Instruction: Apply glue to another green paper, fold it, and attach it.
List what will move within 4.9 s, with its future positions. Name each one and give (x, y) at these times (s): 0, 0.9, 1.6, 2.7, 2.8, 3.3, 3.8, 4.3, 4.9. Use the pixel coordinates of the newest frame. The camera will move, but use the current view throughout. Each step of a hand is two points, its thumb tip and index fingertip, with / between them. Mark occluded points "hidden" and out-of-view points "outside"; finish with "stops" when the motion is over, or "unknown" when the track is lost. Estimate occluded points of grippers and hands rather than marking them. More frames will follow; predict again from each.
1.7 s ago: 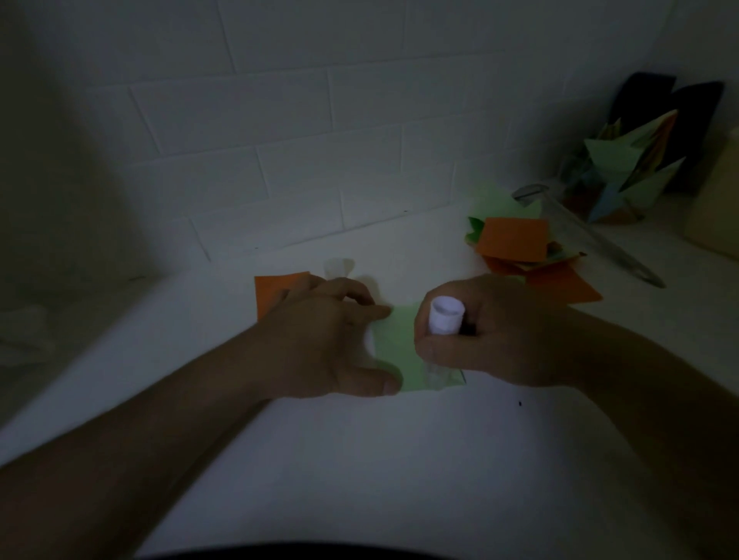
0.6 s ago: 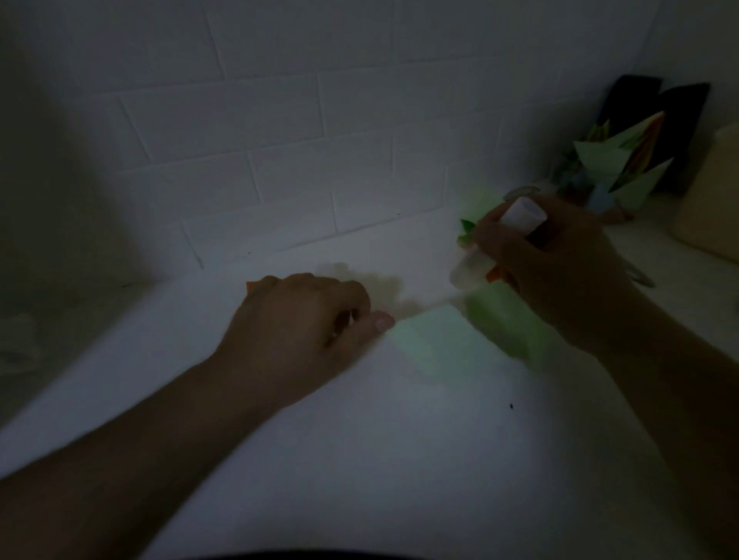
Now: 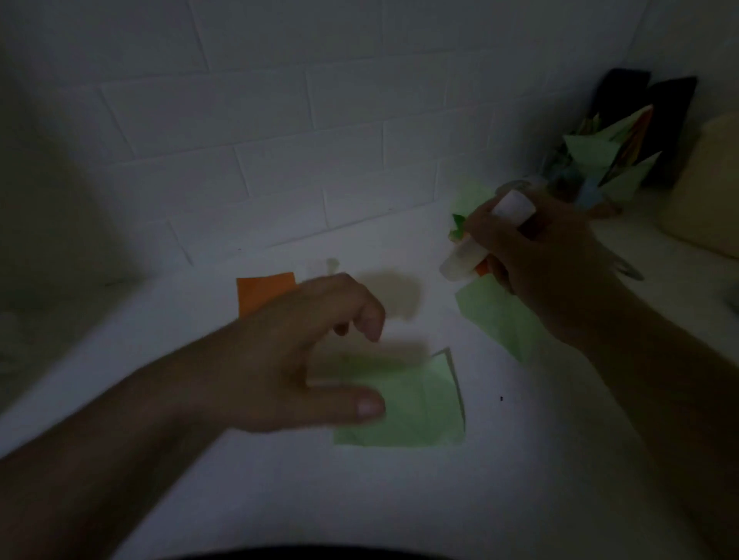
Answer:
white glue stick: (487, 236) (426, 287) (425, 289) (445, 306) (448, 307) (480, 339) (488, 332) (518, 344) (488, 264)
creased light green paper: (404, 401) (413, 379) (416, 380) (416, 379) (416, 379) (414, 378) (415, 378) (449, 394) (434, 364)
left hand: (370, 415)/(363, 354) (424, 421)/(392, 330) (428, 434)/(397, 337) (427, 436)/(399, 341) (428, 434)/(399, 341) (432, 441)/(399, 337) (432, 444)/(401, 333) (430, 447)/(400, 327) (366, 337)/(398, 335)
right hand: (468, 211)/(472, 229) (402, 268)/(422, 293) (401, 282)/(424, 299) (415, 313)/(427, 322) (416, 317)/(423, 323) (448, 344)/(446, 350) (466, 346)/(451, 342) (498, 353)/(491, 348) (476, 250)/(472, 255)

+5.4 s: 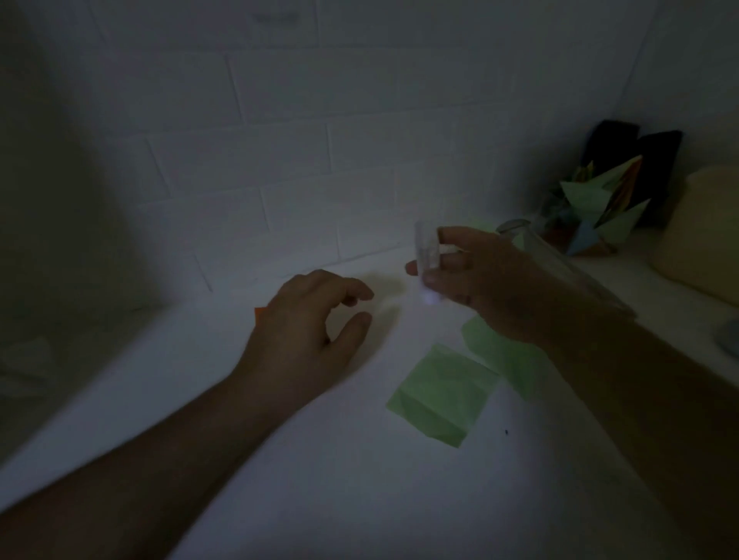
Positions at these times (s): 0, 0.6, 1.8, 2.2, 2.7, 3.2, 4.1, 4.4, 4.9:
white glue stick: (428, 260) (362, 271) stops
creased light green paper: (445, 394) (445, 394) (445, 394) (445, 394) (459, 394) (460, 414) (460, 414) (460, 414) (451, 424)
creased light green paper: (508, 356) (508, 356) (522, 312) (477, 318) (507, 297) (486, 315) (442, 380) (442, 391) (439, 393)
left hand: (361, 315)/(366, 296) (330, 301)/(326, 273) (475, 300)/(499, 274) (442, 330)/(434, 270) (476, 450)/(457, 355) (410, 304)/(389, 290) (405, 383)/(404, 353) (406, 403)/(404, 365) (402, 407)/(405, 367)
right hand: (424, 280)/(417, 252) (355, 287)/(362, 280) (518, 276)/(538, 263) (485, 296)/(490, 285) (506, 281)/(514, 269) (483, 301)/(492, 284) (457, 378)/(450, 347) (454, 391)/(443, 353) (451, 397)/(442, 358)

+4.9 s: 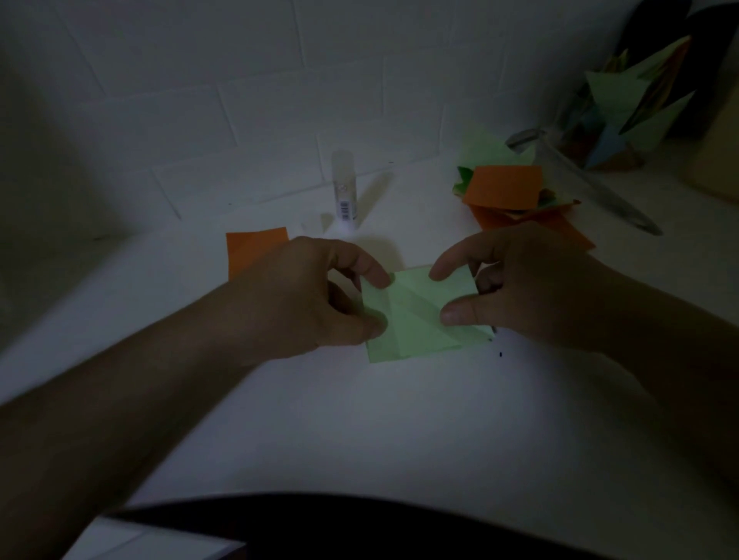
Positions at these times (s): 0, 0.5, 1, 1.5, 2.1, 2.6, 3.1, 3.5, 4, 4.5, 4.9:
creased light green paper: (427, 334) (416, 347) (418, 335) (435, 350) (456, 362) (467, 344) (455, 268) (454, 256) (411, 265) (414, 270) (425, 268)
creased light green paper: (424, 312) (418, 324) (418, 328) (431, 344) (443, 366) (452, 352) (438, 287) (439, 278) (405, 286) (408, 289) (420, 287)
left hand: (384, 330)/(388, 288) (386, 336)/(376, 305) (393, 308)/(380, 281) (405, 327)/(391, 288) (412, 376)/(404, 315) (423, 359)/(408, 289) (400, 248)/(391, 215) (414, 240)/(394, 199) (402, 231)/(392, 197) (399, 232)/(398, 230) (405, 234)/(416, 226)
right hand: (440, 319)/(431, 276) (434, 336)/(426, 286) (426, 347)/(405, 281) (405, 344)/(416, 297) (417, 359)/(395, 259) (433, 342)/(406, 253) (425, 233)/(415, 220) (441, 205)/(428, 214) (424, 232)/(416, 210) (433, 237)/(420, 230) (435, 228)/(426, 229)

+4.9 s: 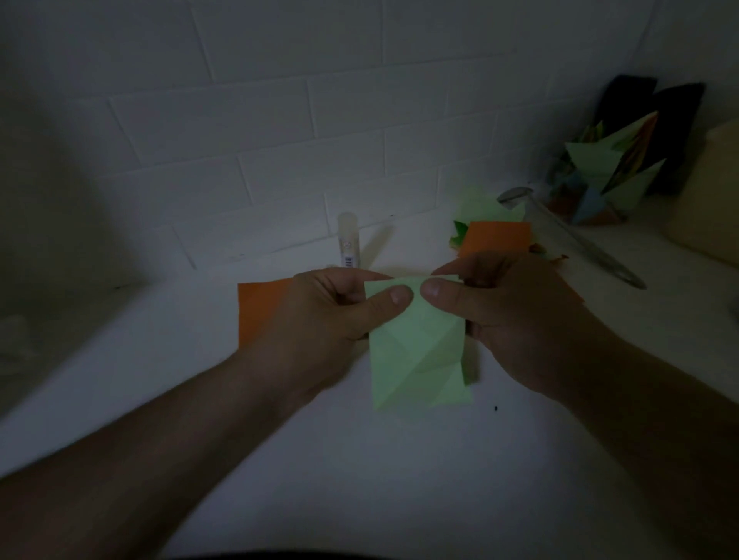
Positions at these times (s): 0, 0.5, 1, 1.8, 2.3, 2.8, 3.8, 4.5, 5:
creased light green paper: (418, 343) (419, 342) (420, 342) (423, 355) (429, 317) (424, 316) (419, 292) (411, 296) (418, 282)
creased light green paper: (418, 343) (419, 342) (420, 342) (423, 355) (429, 317) (424, 316) (419, 292) (411, 296) (418, 282)
left hand: (403, 295)/(414, 287) (399, 290)/(411, 289) (400, 291)/(410, 292) (412, 290)/(410, 293) (404, 285)/(404, 273) (393, 286)/(400, 280) (389, 279)/(393, 273) (395, 287)/(403, 277) (391, 288)/(394, 283)
right hand: (431, 291)/(423, 287) (434, 284)/(425, 283) (435, 283)/(428, 284) (414, 317)/(416, 309) (435, 283)/(434, 280) (439, 268)/(441, 269) (445, 264)/(426, 266) (433, 276)/(423, 268) (432, 277)/(433, 272)

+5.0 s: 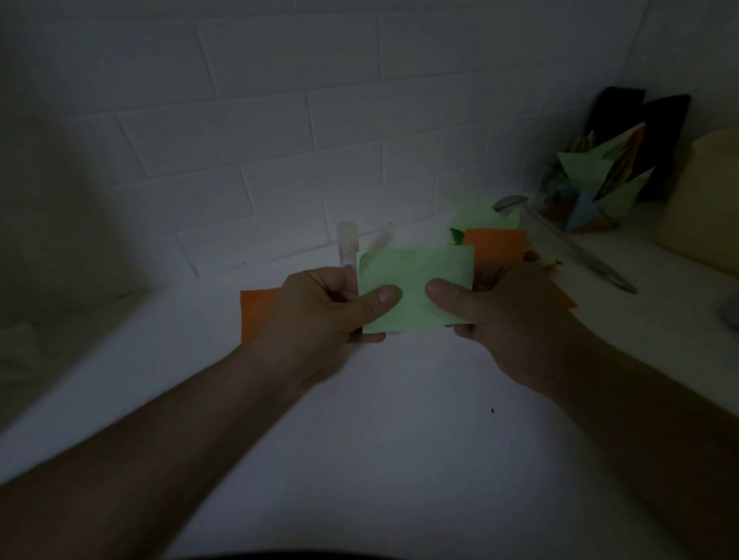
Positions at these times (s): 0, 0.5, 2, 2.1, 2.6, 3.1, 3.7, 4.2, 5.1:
creased light green paper: (416, 289) (412, 278) (429, 331) (435, 334) (445, 329) (443, 330) (434, 319) (423, 280) (389, 311)
creased light green paper: (416, 289) (412, 278) (429, 331) (435, 334) (445, 329) (443, 330) (434, 319) (423, 280) (389, 311)
left hand: (390, 294)/(393, 290) (397, 310)/(393, 287) (406, 291)/(414, 291) (409, 295)/(417, 292) (411, 296)/(414, 285) (397, 284)/(398, 291) (419, 318)/(415, 305) (407, 318)/(408, 284) (386, 354)/(385, 351)
right hand: (429, 283)/(429, 279) (427, 297)/(424, 298) (416, 283)/(425, 286) (419, 286)/(433, 291) (440, 262)/(449, 273) (437, 259)/(456, 279) (433, 283)/(416, 271) (438, 272)/(449, 240) (403, 325)/(403, 292)

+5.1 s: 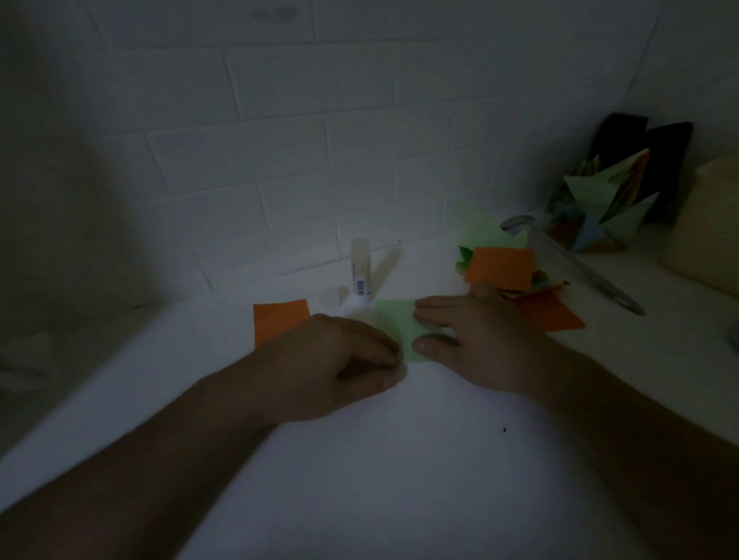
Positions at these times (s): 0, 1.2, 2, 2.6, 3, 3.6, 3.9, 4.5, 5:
white glue stick: (361, 271) (420, 244) (409, 242) (425, 242) (427, 236) (443, 244) (444, 240) (421, 249) (427, 248)
translucent glue stick cap: (330, 298) hidden hidden hidden hidden (382, 234) (380, 230) (377, 234) (384, 231)
left hand: (400, 371)/(397, 367) (382, 228)/(403, 237) (400, 222)/(421, 234) (413, 234)/(433, 231) (408, 234)/(433, 229) (396, 250)/(380, 234) (389, 246)/(381, 220) (371, 224)/(372, 227) (371, 224)/(380, 231)
right hand: (414, 342)/(413, 308) (408, 263)/(407, 257) (431, 257)/(413, 264) (457, 246)/(419, 264) (437, 267)/(452, 249) (449, 261)/(449, 246) (454, 257)/(455, 243) (440, 266)/(431, 258) (438, 269)/(446, 255)

